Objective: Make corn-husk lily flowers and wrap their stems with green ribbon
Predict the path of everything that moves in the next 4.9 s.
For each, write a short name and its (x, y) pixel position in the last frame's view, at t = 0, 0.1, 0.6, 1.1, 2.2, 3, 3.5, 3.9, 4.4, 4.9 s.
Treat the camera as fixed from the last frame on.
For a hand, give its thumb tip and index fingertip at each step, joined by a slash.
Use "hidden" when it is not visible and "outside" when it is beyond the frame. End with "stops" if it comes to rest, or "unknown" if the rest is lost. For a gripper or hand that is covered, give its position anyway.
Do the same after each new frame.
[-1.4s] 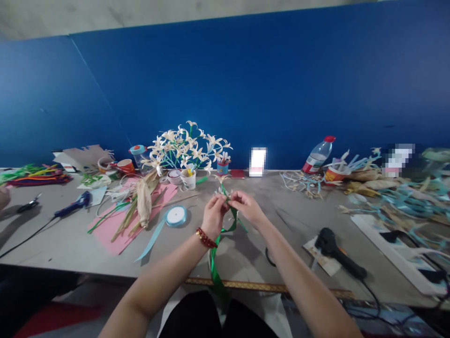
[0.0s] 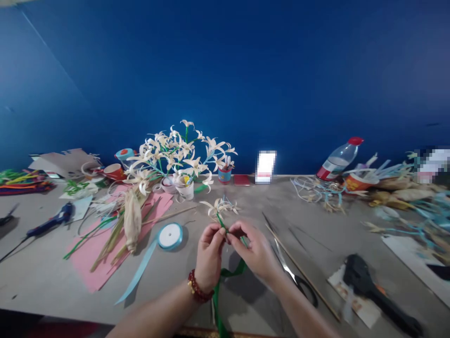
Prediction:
green satin ribbon: (222, 276) (223, 275) (224, 283) (223, 278) (229, 278) (229, 274) (231, 275) stops
left hand: (223, 229)/(221, 229) (224, 230)/(221, 230) (226, 230)/(223, 231) (228, 229)/(225, 230) (229, 230)/(225, 227) (232, 231)/(232, 230) (232, 231)/(231, 233) (229, 232)/(230, 231) (225, 228)/(229, 232) (226, 228)/(230, 234)

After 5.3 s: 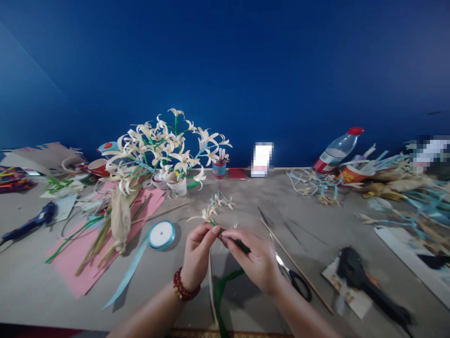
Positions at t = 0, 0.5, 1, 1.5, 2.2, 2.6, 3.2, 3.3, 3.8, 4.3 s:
left hand: (218, 229)/(222, 233) (217, 229)/(220, 232) (216, 230)/(222, 231) (222, 234)/(225, 235) (223, 234)/(223, 234) (223, 235)/(222, 234) (223, 238)/(222, 234) (222, 236)/(222, 233) (217, 232)/(221, 231) (222, 233)/(222, 235)
right hand: (228, 239)/(221, 238) (228, 234)/(224, 237) (227, 232)/(229, 238) stops

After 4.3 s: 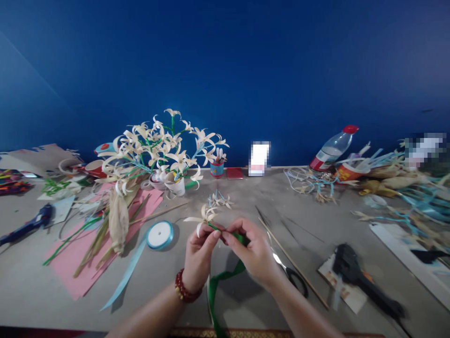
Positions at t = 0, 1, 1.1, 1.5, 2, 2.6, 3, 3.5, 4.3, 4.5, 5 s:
corn-husk lily with green stem: (207, 220) (214, 216) (214, 215) (218, 213) (221, 210) (214, 217) stops
green satin ribbon: (216, 279) (222, 281) (223, 281) (223, 283) (225, 283) (223, 283) (222, 281) (223, 283) (221, 284) stops
left hand: (219, 232)/(220, 234) (213, 226)/(214, 228) (216, 225)/(214, 223) (209, 221)/(211, 233) (199, 233)/(192, 251) (224, 229)/(224, 228) (227, 230)/(226, 231) (223, 228)/(223, 229) stops
right hand: (226, 232)/(228, 236) (230, 228)/(228, 234) (230, 228)/(229, 235) (232, 227)/(230, 232) (234, 224)/(234, 230) (230, 229)/(229, 235) (238, 229)/(233, 229) (248, 222)/(243, 225) (240, 221)/(240, 225) (257, 205)/(260, 222) (247, 213)/(243, 221)

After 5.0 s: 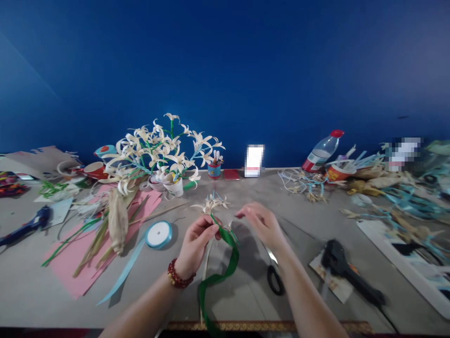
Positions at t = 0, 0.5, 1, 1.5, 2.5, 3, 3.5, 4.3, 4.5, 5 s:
corn-husk lily with green stem: (210, 213) (208, 213) (208, 217) (207, 218) (205, 215) (206, 215) (207, 214) (207, 213) (202, 219) (209, 220)
green satin ribbon: (218, 278) (226, 278) (231, 281) (243, 290) (257, 280) (257, 281) (258, 281) (253, 277) (235, 284) (226, 290)
left hand: (217, 226)/(217, 226) (217, 225)/(216, 224) (219, 227)/(219, 227) (219, 227)/(219, 228) (218, 226)/(218, 229) (218, 227)/(216, 227) (217, 227)/(217, 229) (217, 233)/(217, 233) (209, 242)/(212, 243) (218, 243)/(219, 242)
right hand: (241, 211)/(238, 219) (221, 233)/(226, 238) (223, 232)/(225, 234) (224, 230)/(225, 231) (224, 231)/(226, 237) (223, 231)/(225, 235) (222, 232)/(226, 236) (236, 251)/(239, 252) (237, 231)/(240, 237) (234, 234)/(236, 236)

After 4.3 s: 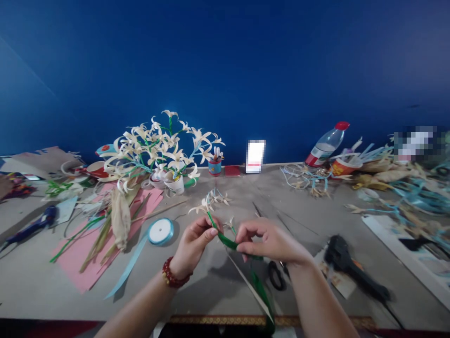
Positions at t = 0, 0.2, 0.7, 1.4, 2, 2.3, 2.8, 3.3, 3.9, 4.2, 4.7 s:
corn-husk lily with green stem: (207, 210) (202, 216) (209, 217) (201, 218) (197, 216) (194, 216) (200, 217) (205, 218) stops
green satin ribbon: (253, 274) (235, 281) (226, 286) (216, 288) (207, 285) (208, 284) (213, 286) (217, 280) stops
corn-husk lily with light blue stem: (223, 198) (223, 198) (223, 198) (223, 198) (222, 199) (229, 184) (228, 214) (226, 217) (222, 216) stops
left hand: (217, 230)/(218, 230) (209, 239)/(211, 240) (218, 240)/(219, 239) (208, 241)/(210, 240) (203, 241)/(207, 239) (201, 237)/(204, 235) (211, 238)/(212, 237) (215, 238)/(214, 234) stops
right hand: (237, 247)/(239, 248) (238, 228)/(241, 234) (236, 231)/(237, 232) (229, 195)/(226, 196) (227, 197)/(226, 196) (228, 196)/(228, 195) (221, 227)/(222, 224) (219, 231)/(220, 227) (219, 231)/(220, 230) stops

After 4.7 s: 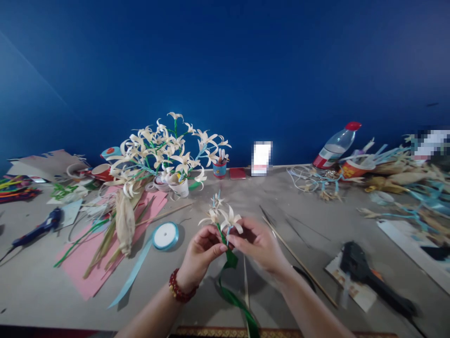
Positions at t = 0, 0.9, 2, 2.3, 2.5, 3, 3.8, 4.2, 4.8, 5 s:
corn-husk lily with green stem: (215, 221) (214, 218) (214, 220) (212, 221) (210, 220) (211, 221) (201, 216) (197, 215) (199, 220) (199, 220)
green satin ribbon: (226, 293) (225, 292) (226, 291) (231, 291) (234, 286) (233, 286) (233, 279) (236, 280) (245, 287) (245, 286)
corn-husk lily with light blue stem: (231, 222) (227, 220) (221, 214) (219, 214) (218, 215) (223, 217) (235, 203) (214, 213) (211, 222) (213, 220)
left hand: (226, 246)/(220, 237) (225, 240)/(219, 233) (225, 240)/(218, 232) (221, 234)/(218, 233) (220, 234)/(218, 232) (220, 235)/(220, 234) (214, 227)/(211, 228) (211, 225)/(209, 227) (212, 228)/(209, 227) (214, 229)/(211, 228)
right hand: (228, 236)/(231, 238) (227, 232)/(228, 232) (226, 234)/(229, 238) (227, 234)/(229, 239) (228, 233)/(229, 237) (228, 232)/(230, 234) (241, 219)/(236, 218) (224, 236)/(223, 236) (227, 239)/(225, 241) (229, 236)/(226, 238)

